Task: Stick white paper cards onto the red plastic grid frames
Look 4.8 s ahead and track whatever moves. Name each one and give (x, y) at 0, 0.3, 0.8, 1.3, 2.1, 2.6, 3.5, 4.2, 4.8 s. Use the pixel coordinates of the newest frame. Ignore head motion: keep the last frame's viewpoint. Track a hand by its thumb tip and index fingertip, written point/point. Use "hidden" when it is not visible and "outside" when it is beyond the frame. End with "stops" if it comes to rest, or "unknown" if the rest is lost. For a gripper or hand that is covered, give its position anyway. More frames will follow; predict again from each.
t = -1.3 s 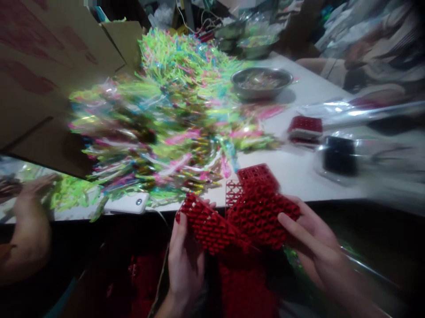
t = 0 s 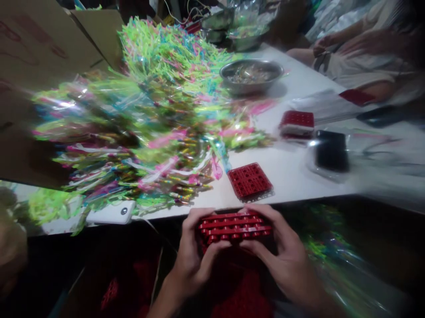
stack of red plastic grids: (234, 228) (254, 251) (263, 296) (250, 182) (251, 176) stops
single red plastic grid: hidden hidden hidden (238, 232) (237, 234) (308, 193) (295, 184) stops
stack of red plastic grids: hidden hidden hidden hidden hidden hidden (255, 299) (257, 260) (278, 257)
left hand: (220, 238)/(209, 207) (248, 277)/(241, 249) outside/(265, 301) (224, 266)/(217, 225) outside/(225, 267) outside/(231, 302) outside (241, 271)/(236, 261) (253, 311)/(248, 276)
right hand: (250, 234)/(246, 206) (275, 238)/(249, 211) outside/(236, 260) (253, 199)/(235, 164) (242, 229)/(241, 217) (309, 174)/(303, 177) (276, 316)/(257, 290) (271, 255)/(261, 250) (289, 251)/(287, 258)

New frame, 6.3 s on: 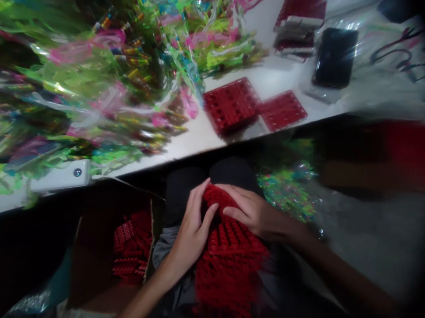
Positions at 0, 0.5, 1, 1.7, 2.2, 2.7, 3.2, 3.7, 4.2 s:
stack of red plastic grids: (222, 201) (221, 197) (219, 192) (242, 174) (298, 105) (285, 105) (290, 104) stops
stack of red plastic grids: hidden hidden hidden hidden hidden hidden (207, 252) (184, 247) (183, 241)
left hand: (213, 206)/(205, 181) (211, 227)/(220, 225) (217, 198)/(212, 176) (226, 164)/(230, 165) (231, 237)/(234, 216) outside/(225, 258) (211, 290)/(203, 223) (191, 270)/(188, 220) (200, 270)/(190, 212)
right hand: (221, 207)/(211, 190) (229, 203)/(218, 184) (222, 201)/(215, 170) (239, 182)/(258, 154) (314, 79)/(299, 85) (291, 90)/(297, 66) (240, 293)/(223, 235) (240, 309)/(221, 246) (238, 294)/(226, 258)

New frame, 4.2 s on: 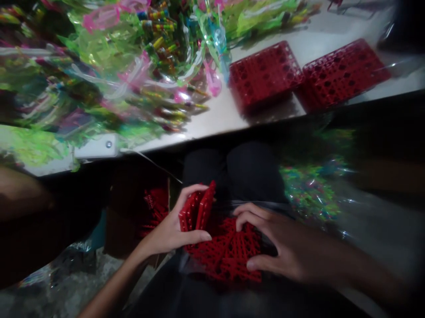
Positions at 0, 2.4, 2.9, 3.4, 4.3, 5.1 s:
stack of red plastic grids: (197, 212) (200, 190) (213, 195) (186, 181) (207, 154) (217, 169)
thin bunch of red plastic grids: (236, 252) (264, 181) (240, 181) (284, 129) (400, 40) (400, 40)
left hand: (212, 239)/(206, 189) (215, 224)/(194, 174) (228, 212)/(233, 197) (195, 204)/(181, 164) (153, 115)/(198, 104) (182, 121)/(222, 115)
right hand: (246, 265)/(236, 234) (268, 172)/(255, 162) (235, 167)/(214, 166) (335, 103)/(326, 86) (289, 128)/(293, 79) (334, 73)/(323, 45)

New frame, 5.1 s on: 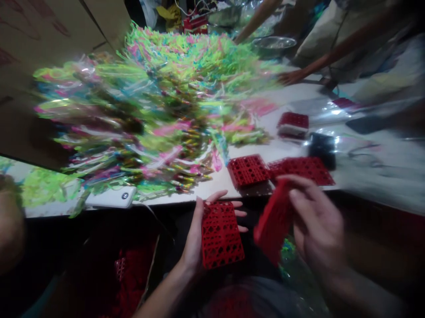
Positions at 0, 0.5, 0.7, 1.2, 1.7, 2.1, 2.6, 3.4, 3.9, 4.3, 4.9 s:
stack of red plastic grids: (287, 170) (287, 170) (287, 170) (287, 170) (287, 170) (287, 170) (293, 173) (285, 176) (287, 169) (291, 170) (297, 165)
stack of red plastic grids: (221, 234) (266, 193) (256, 164) (252, 166) stops
few red plastic grids: hidden hidden hidden outside (223, 283) (256, 242) (253, 165) (255, 170) (258, 167) (252, 177) (242, 224)
left hand: (203, 196)/(226, 192) (215, 193)/(231, 188) (250, 246)/(247, 223) outside/(241, 291) (212, 277)/(223, 272) (227, 235)/(237, 231) (238, 164)/(243, 157) (255, 182)/(253, 165) (256, 182)/(254, 156) (253, 195)/(248, 169) (235, 238)/(235, 221)
right hand: (281, 192)/(275, 178) (274, 174)/(272, 155) (270, 150)/(263, 140) (278, 202)/(264, 193) (250, 294)/(238, 274) (283, 254)/(280, 247) (295, 192)/(297, 155) (286, 194)/(266, 154) (283, 188)/(267, 154) (291, 185)/(272, 157) (319, 166)/(282, 172)

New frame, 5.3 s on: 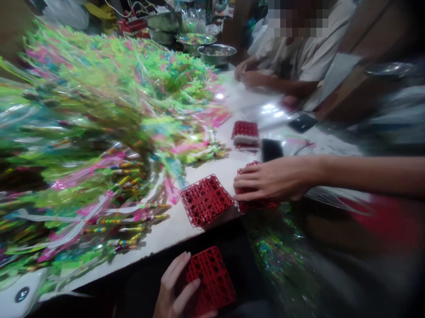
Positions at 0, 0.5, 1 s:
stack of red plastic grids: (256, 188) (250, 191) (284, 184)
few red plastic grids: (208, 281) (226, 267) (279, 178)
left hand: (204, 300)/(196, 282) (218, 290)/(207, 272) (282, 202)/(276, 169)
right hand: (270, 193)/(235, 199) (251, 212)/(229, 177) (318, 183)/(306, 171)

